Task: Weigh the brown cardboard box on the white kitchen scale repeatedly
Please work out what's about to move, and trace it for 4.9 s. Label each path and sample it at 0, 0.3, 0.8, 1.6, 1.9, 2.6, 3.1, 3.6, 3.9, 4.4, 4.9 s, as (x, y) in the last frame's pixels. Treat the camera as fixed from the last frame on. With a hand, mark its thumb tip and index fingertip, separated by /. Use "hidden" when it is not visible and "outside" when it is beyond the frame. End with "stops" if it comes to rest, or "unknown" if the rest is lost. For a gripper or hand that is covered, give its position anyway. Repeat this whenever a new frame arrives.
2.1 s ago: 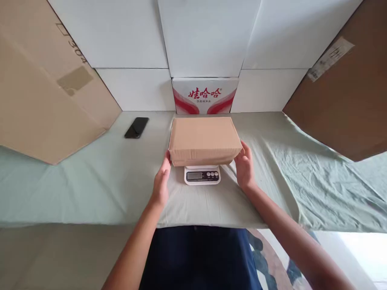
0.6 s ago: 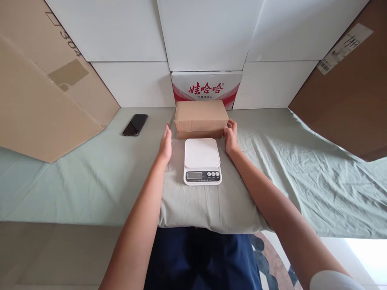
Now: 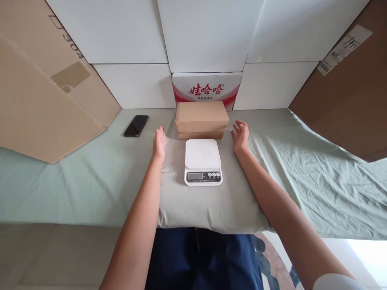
brown cardboard box: (202, 119) (202, 119) (202, 119) (201, 117) (205, 117) (206, 138) stops
left hand: (154, 129)/(162, 124) (154, 129)/(161, 124) (162, 128)/(168, 122) (172, 130)/(176, 123) (166, 150)/(172, 131) (165, 174)/(173, 152) (165, 173)/(172, 152) (166, 173)/(172, 152) (165, 174)/(169, 151) (144, 170)/(154, 148) (153, 171)/(160, 148)
right hand: (240, 125)/(237, 123) (241, 124)/(236, 123) (238, 123)/(234, 119) (219, 130)/(219, 119) (225, 144)/(233, 123) (227, 163)/(234, 143) (227, 162)/(233, 143) (229, 162)/(233, 143) (232, 160)/(238, 141) (267, 147)/(270, 139) (252, 149)/(251, 140)

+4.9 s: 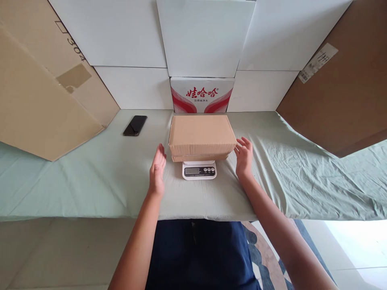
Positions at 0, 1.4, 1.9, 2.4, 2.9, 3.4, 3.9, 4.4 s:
brown cardboard box: (202, 137) (197, 120) (197, 120) (197, 120) (198, 119) (200, 115) (200, 138) (201, 138)
left hand: (155, 164)/(161, 145) (169, 126)/(175, 124) (170, 126)/(175, 121) (171, 126)/(176, 121) (175, 127)/(178, 122) (179, 137)/(175, 121) (168, 173)/(167, 151) (170, 170)/(169, 149)
right hand: (242, 146)/(242, 138) (218, 125)/(221, 122) (221, 125)/(224, 120) (217, 128)/(220, 118) (213, 129)/(214, 120) (216, 129)/(221, 113) (220, 159)/(227, 139) (221, 156)/(226, 137)

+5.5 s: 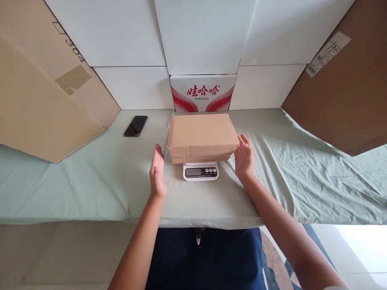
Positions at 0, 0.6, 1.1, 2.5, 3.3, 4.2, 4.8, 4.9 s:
brown cardboard box: (203, 138) (203, 138) (203, 138) (199, 118) (198, 119) (200, 113) (203, 137) (203, 138)
left hand: (155, 167)/(157, 146) (164, 169)/(163, 146) (166, 170)/(165, 147) (165, 127)/(161, 120) (169, 127)/(179, 122) (170, 136)/(174, 121) (168, 169)/(169, 148) (168, 169)/(169, 148)
right hand: (244, 144)/(241, 135) (239, 145)/(234, 136) (236, 148)/(233, 135) (222, 124)/(222, 115) (218, 127)/(215, 120) (216, 134)/(224, 116) (223, 154)/(227, 139) (223, 155)/(227, 139)

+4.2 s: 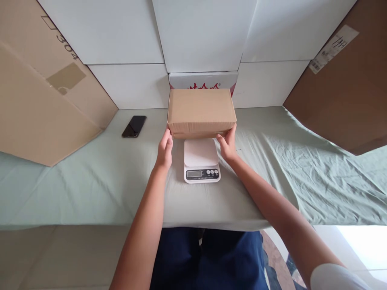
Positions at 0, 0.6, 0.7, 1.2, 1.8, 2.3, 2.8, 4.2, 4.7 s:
brown cardboard box: (201, 113) (204, 138) (204, 139) (204, 139) (203, 138) (203, 138) (203, 138) (205, 131) (204, 119)
left hand: (170, 138)/(175, 122) (168, 172)/(170, 150) (169, 172)/(170, 150) (170, 172)/(171, 150) (151, 167)/(149, 145) (153, 165)/(156, 146) (155, 164)/(157, 146) (165, 160)/(170, 143) (177, 128)/(181, 121)
right hand: (218, 136)/(227, 116) (226, 157)/(230, 140) (226, 157)/(230, 140) (225, 157)/(231, 140) (249, 148)/(243, 138) (245, 145)/(238, 139) (245, 145)/(238, 140) (233, 151)/(238, 130) (220, 126)/(225, 113)

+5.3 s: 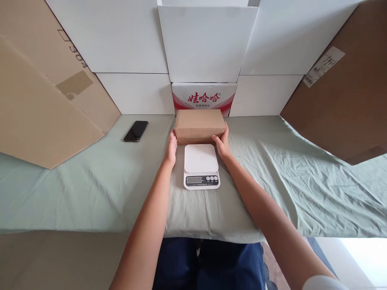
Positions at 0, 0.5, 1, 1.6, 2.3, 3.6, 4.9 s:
brown cardboard box: (200, 126) (200, 126) (200, 121) (202, 145) stops
left hand: (170, 133)/(176, 127) (165, 133)/(171, 127) (163, 140)/(174, 127) (162, 177)/(172, 155) (162, 177)/(172, 155) (149, 174)/(161, 151) unknown
right hand: (213, 136)/(223, 121) (219, 134)/(221, 125) (216, 139)/(223, 122) (223, 163)/(228, 142) (224, 163)/(231, 143) (245, 151)/(239, 145) (248, 150)/(240, 147)

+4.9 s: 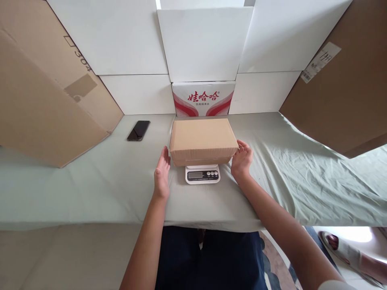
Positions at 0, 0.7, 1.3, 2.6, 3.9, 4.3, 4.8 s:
brown cardboard box: (203, 142) (203, 142) (203, 142) (203, 142) (200, 124) stops
right hand: (246, 146)/(239, 143) (246, 146)/(238, 143) (245, 146)/(238, 143) (243, 145)/(237, 142) (218, 130)/(218, 121) (234, 127)/(237, 121) (233, 128)/(235, 122)

